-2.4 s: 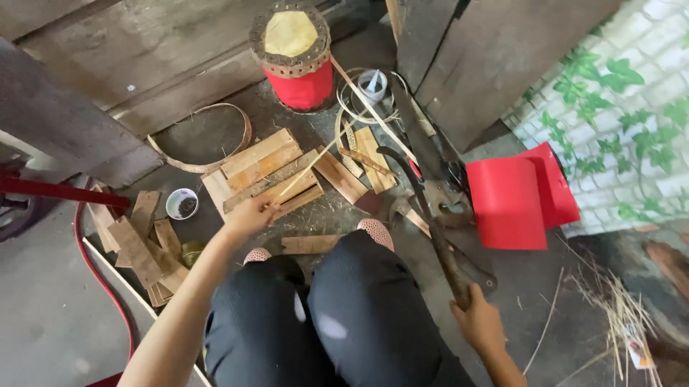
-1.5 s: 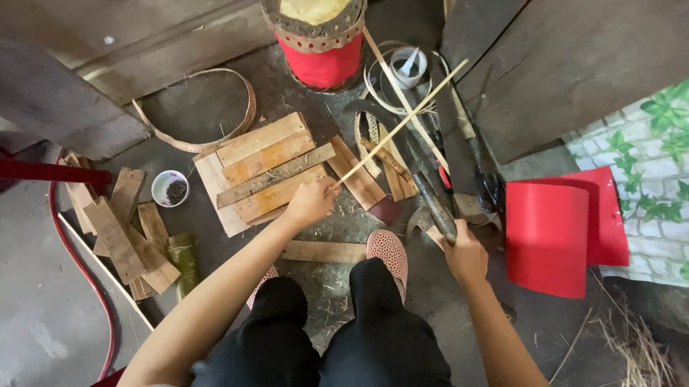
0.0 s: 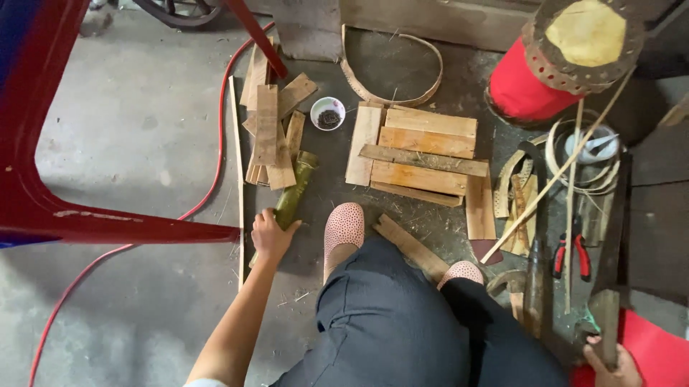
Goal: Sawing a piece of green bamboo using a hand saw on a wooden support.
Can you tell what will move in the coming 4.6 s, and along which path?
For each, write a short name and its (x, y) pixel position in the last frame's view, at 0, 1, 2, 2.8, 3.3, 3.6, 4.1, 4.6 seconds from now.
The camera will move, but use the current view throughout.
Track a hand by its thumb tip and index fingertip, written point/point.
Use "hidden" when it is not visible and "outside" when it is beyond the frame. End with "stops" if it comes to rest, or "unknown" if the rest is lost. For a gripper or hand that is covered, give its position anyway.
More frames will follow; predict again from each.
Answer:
green bamboo piece: (286, 206) (385, 163) (388, 151) (388, 148) (387, 152) (388, 149) stops
hand saw with wooden handle: (610, 263) hidden (474, 210) (479, 212) (477, 225) (465, 239) (477, 225) (486, 238)
left hand: (298, 221)/(272, 213) (380, 181)/(382, 152) (380, 158)/(392, 133) (381, 156)/(388, 132) (386, 161)/(392, 135) (413, 158)/(407, 130) (415, 152)/(407, 129) (410, 153)/(406, 128)

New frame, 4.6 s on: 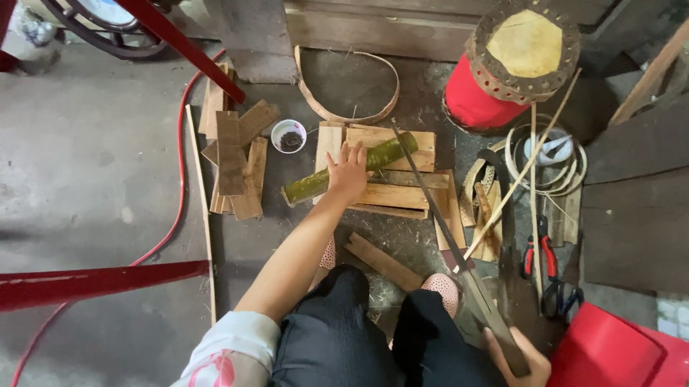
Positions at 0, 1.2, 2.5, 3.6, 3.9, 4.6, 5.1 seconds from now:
hand saw with wooden handle: (453, 247) (424, 197) (423, 194) (428, 226) (425, 220) (437, 235) (437, 233)
short brown wooden slat: (383, 262) (383, 262) (258, 174) (258, 187) stops
left hand: (369, 172)/(364, 147) (371, 175)/(368, 145) (260, 202)/(238, 192) (364, 153)/(355, 155) (378, 172)/(362, 152) (378, 177)/(365, 154) (379, 180)/(368, 155)
right hand: (493, 346)/(500, 333) (444, 267)/(441, 282) (449, 265)/(449, 287) (446, 300)/(452, 321) (440, 294)/(442, 309) (454, 318)/(466, 320) (460, 321)/(472, 303)

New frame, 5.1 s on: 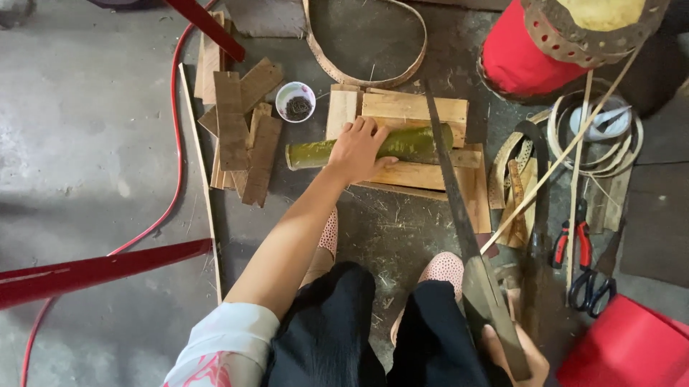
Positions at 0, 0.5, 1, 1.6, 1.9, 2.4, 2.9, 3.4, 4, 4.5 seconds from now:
hand saw with wooden handle: (463, 226) (455, 204) (464, 222) (462, 223) (458, 215) (463, 213) (450, 231) (454, 221) (458, 212) (455, 225)
left hand: (397, 160)/(385, 129) (397, 154)/(385, 127) (396, 150)/(381, 124) (396, 157)/(386, 128) (396, 157)/(386, 128) (401, 159)/(395, 123) (401, 132)/(397, 126) (413, 137)/(397, 128) (394, 164)/(363, 122) (401, 159)/(387, 129)
right hand: (485, 329)/(499, 307) (469, 296)/(470, 302) (485, 309)/(484, 311) (489, 320)/(489, 338) (480, 308)/(478, 325) (491, 305)/(488, 319) (449, 318)/(459, 333) (465, 315)/(468, 328) (477, 308)/(477, 307) (463, 321)/(466, 317)

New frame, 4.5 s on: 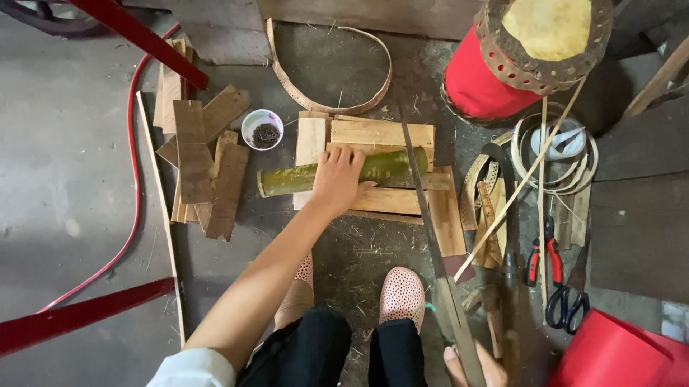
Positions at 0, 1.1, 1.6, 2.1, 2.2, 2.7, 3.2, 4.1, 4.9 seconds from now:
hand saw with wooden handle: (434, 247) (436, 272) (426, 245) (423, 223) (427, 234) (420, 222) (430, 252) (538, 277) (529, 247)
right hand: (448, 350)/(450, 345) (447, 369)/(463, 364) (430, 326)/(436, 320) (427, 300)/(427, 303) (430, 321)/(430, 320) (424, 299)/(425, 307) (438, 344)/(440, 341) (497, 355)/(505, 371) (413, 263)/(440, 244)

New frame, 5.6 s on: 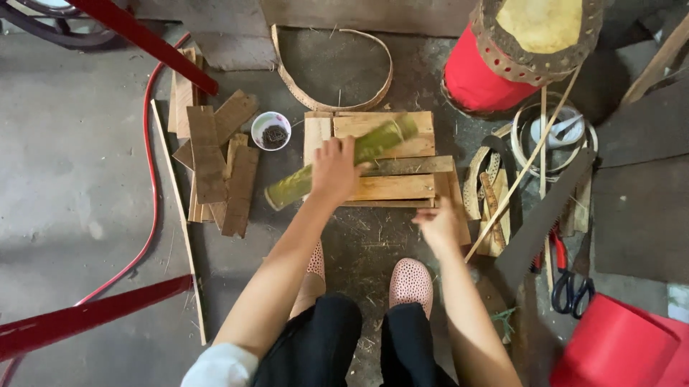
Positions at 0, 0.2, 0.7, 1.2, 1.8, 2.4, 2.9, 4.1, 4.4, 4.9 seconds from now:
green bamboo piece: (341, 162) (305, 148) (310, 178) (315, 177) (351, 172) (351, 175) (350, 176) (353, 176) (352, 178) (353, 172)
hand saw with wooden handle: (530, 236) (530, 236) (530, 236) (530, 236) (530, 236) (526, 246) (526, 250) (643, 291) (525, 275) (448, 227)
long weathered wooden slat: (394, 166) (394, 166) (390, 163) (439, 170) stops
left hand: (364, 164)/(348, 141) (326, 153)/(300, 135) (328, 165)/(307, 158) (332, 168)/(311, 164) (380, 178)/(366, 154) (381, 181)/(369, 149) (381, 183)/(369, 150) (381, 184)/(367, 160) (381, 182)/(367, 159) (377, 178)/(368, 147)
right hand: (416, 216)/(433, 202) (449, 184)/(456, 175) (448, 167)/(456, 157) (435, 179)/(455, 172) (418, 201)/(445, 189) (477, 340)/(488, 329) (459, 317)/(476, 310) (579, 382)/(580, 384) (535, 385)/(541, 374) (495, 320)/(483, 343)

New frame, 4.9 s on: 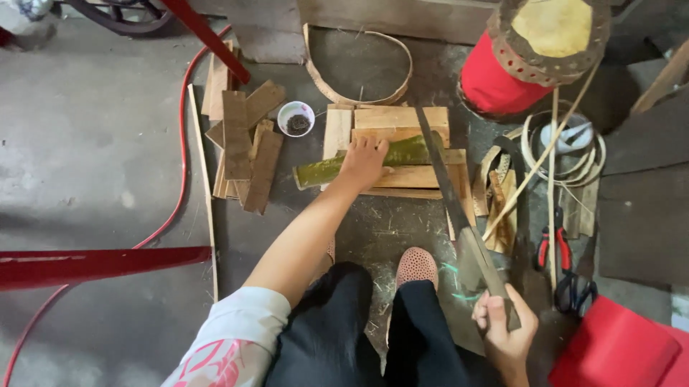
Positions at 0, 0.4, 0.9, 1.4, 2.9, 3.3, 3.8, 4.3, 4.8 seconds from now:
hand saw with wooden handle: (455, 210) (464, 242) (452, 209) hidden (456, 239) (454, 239) (459, 240) (460, 243) (456, 235)
left hand: (390, 167)/(384, 138) (390, 168)/(384, 142) (389, 168)/(384, 139) (394, 170)/(390, 137) (392, 170)/(386, 141) (388, 169)/(386, 142) (391, 174)/(391, 146) (383, 175)/(393, 143) (376, 181)/(393, 144)
right hand: (495, 293)/(482, 315) (514, 352)/(498, 359) (485, 285)/(474, 313) unknown

